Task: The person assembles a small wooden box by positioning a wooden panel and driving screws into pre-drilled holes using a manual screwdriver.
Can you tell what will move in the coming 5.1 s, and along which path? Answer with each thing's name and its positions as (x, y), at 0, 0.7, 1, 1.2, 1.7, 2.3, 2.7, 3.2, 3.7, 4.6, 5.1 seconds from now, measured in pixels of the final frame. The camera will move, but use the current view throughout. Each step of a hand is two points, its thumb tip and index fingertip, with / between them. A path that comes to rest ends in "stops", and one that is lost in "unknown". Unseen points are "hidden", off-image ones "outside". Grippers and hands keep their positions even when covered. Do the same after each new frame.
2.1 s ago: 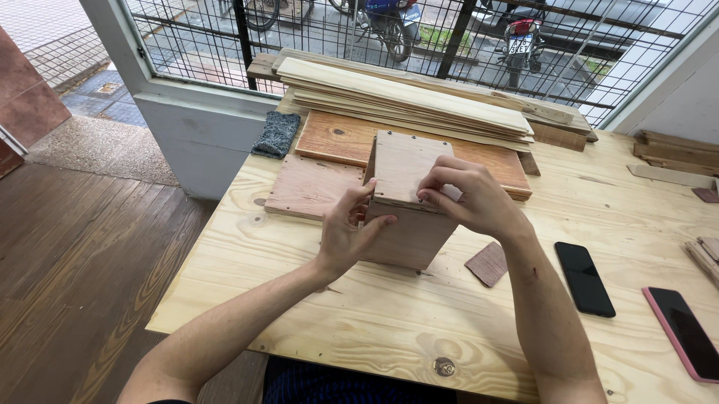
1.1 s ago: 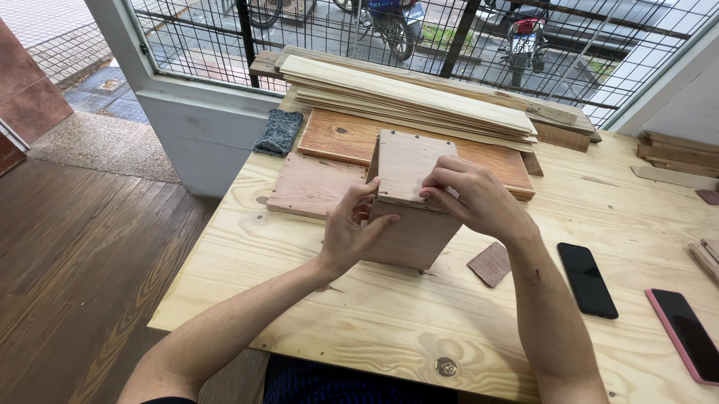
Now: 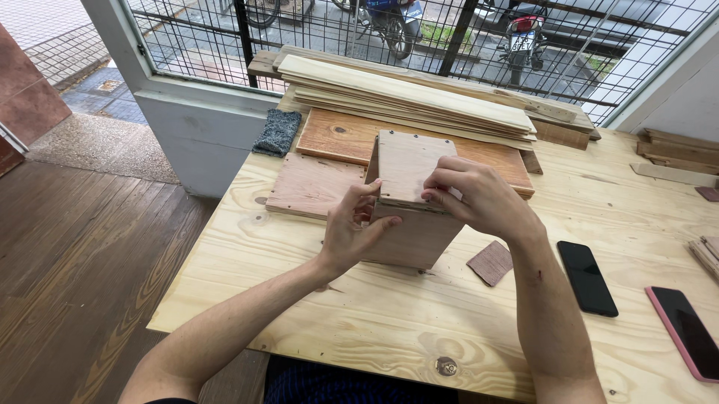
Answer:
right hand: (423, 193)/(432, 197) (422, 202)/(428, 201) (427, 198)/(434, 198) (427, 201)/(434, 202) (423, 196)/(429, 196) (426, 199)/(429, 199) (428, 199)/(432, 201) (424, 199)/(429, 200) (424, 199)/(426, 199) (417, 197)/(435, 200) (475, 165)/(481, 171)

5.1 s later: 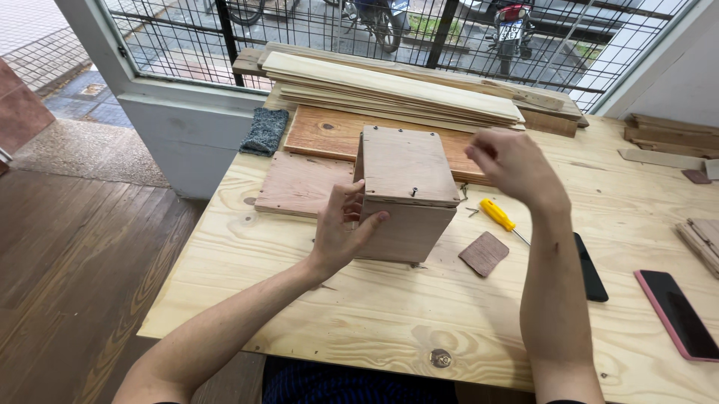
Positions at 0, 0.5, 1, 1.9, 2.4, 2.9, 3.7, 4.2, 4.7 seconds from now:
yellow-handled screwdriver: (502, 219) (503, 221) (539, 116) (462, 105) (458, 116) (456, 110) (452, 116) (451, 116) (464, 112)
left hand: (383, 215)/(361, 185) (373, 200)/(361, 184) (379, 199)/(366, 185) (379, 200)/(378, 191) (379, 200)/(380, 190) (380, 201)/(384, 191) (398, 199)/(390, 179) (477, 124)/(495, 47) (485, 115)/(499, 42)
right hand: (464, 157)/(469, 163) (494, 224)/(496, 211) (536, 115)/(555, 66) (470, 93)/(499, 40) (459, 103)/(491, 54) (455, 90)/(486, 48) (470, 93)/(481, 55) (500, 133)/(544, 67) (589, 201)/(652, 157)

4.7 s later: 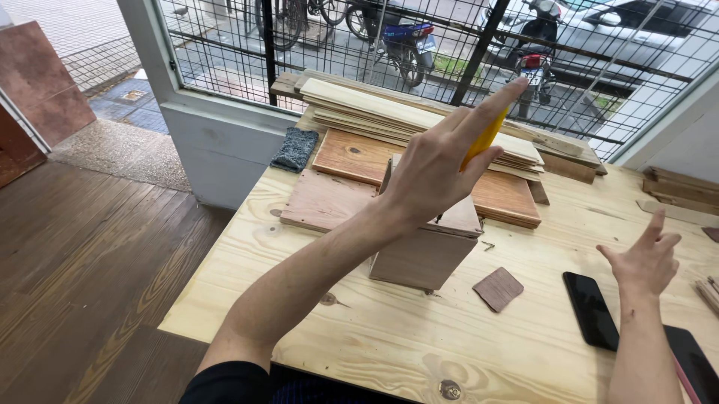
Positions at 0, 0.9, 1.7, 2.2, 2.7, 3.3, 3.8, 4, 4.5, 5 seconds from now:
yellow-handled screwdriver: (479, 144) (496, 150) (467, 152) (471, 148) (466, 146) (478, 150) (466, 149) (465, 149) (464, 147) (468, 151)
left hand: (498, 149)/(514, 86) (512, 162)/(524, 104) (416, 228)/(421, 210) (416, 226)/(422, 209) stops
right hand: (598, 244)/(661, 207) (542, 175)/(561, 142) (479, 136)/(500, 99) (480, 128)/(508, 94) (471, 129)/(497, 94) (468, 134)/(512, 102) (472, 134)/(494, 103) (455, 139)/(492, 103) (464, 117)/(485, 97) (462, 125)/(493, 106)

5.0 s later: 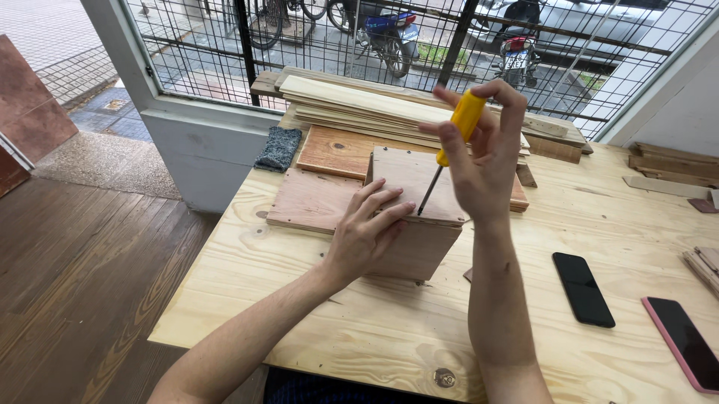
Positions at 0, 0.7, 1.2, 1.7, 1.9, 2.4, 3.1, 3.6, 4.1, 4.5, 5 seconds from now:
left hand: (401, 221)/(411, 205) (400, 221)/(411, 206) (400, 222)/(411, 204) (402, 222)/(404, 198) (394, 221)/(391, 199) stops
right hand: (443, 116)/(473, 94) (476, 130)/(494, 103) (455, 127)/(474, 99) (445, 118)/(470, 96) (444, 116)/(467, 93) (443, 111)/(459, 94) (470, 110)/(462, 99) (474, 105)/(471, 94) (448, 109)/(454, 86) stops

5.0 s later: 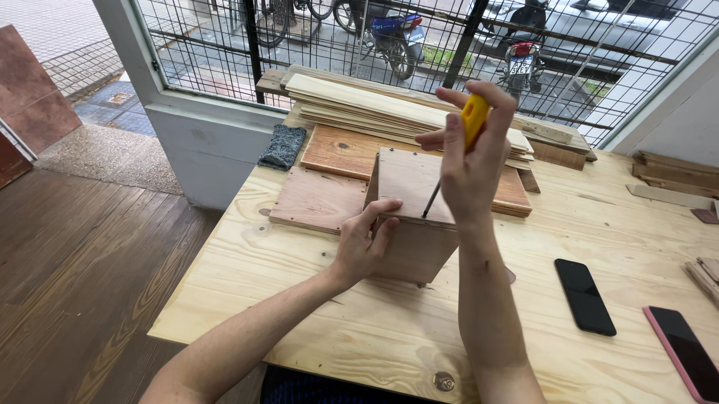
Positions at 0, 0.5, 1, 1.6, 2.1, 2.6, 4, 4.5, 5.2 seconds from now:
yellow-handled screwdriver: (465, 137) (469, 138) (470, 143) (463, 152) (466, 145) (474, 147) (473, 151) (473, 159) (516, 210)
right hand: (454, 113)/(467, 90) (467, 118)/(474, 91) (490, 108)/(487, 99) (478, 125)/(480, 109) (467, 118)/(474, 100) (468, 115)/(476, 99) (481, 130)/(493, 106) (454, 138)/(468, 109) (505, 216)/(511, 202)

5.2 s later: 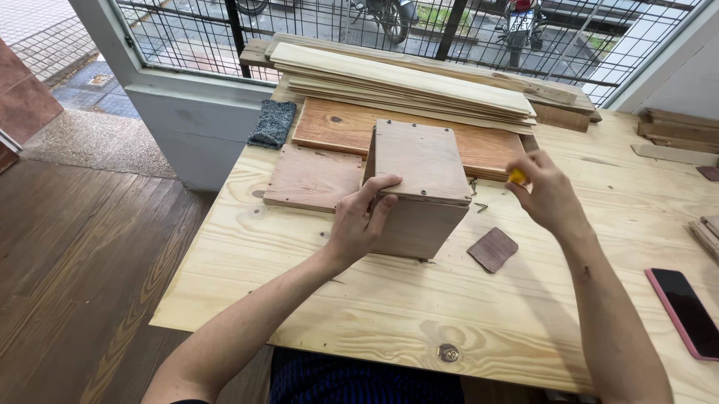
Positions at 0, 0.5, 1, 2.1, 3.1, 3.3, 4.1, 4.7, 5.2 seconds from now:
yellow-handled screwdriver: (517, 177) (517, 222) (520, 228) (520, 228) (520, 228) (520, 228) (524, 230) (538, 104) (429, 98)
small dark screw: hidden (473, 182) (475, 180) (492, 175) (368, 177) (368, 179) (372, 180) (375, 180) (384, 179)
left hand: (394, 195)/(401, 179) (395, 197)/(400, 181) (394, 195)/(399, 180) (391, 197)/(394, 180) (391, 196)/(386, 168) (392, 196)/(388, 170) (394, 184)/(384, 181) (388, 185)/(391, 182) (391, 186)/(399, 173)
right hand: (505, 183)/(511, 169) (517, 234)/(514, 228) (484, 186)/(477, 180) (497, 180)/(492, 174) (385, 176)/(382, 168) (387, 183)/(385, 178) (521, 239)/(529, 224) (597, 91)/(577, 74) (451, 73)/(420, 62)

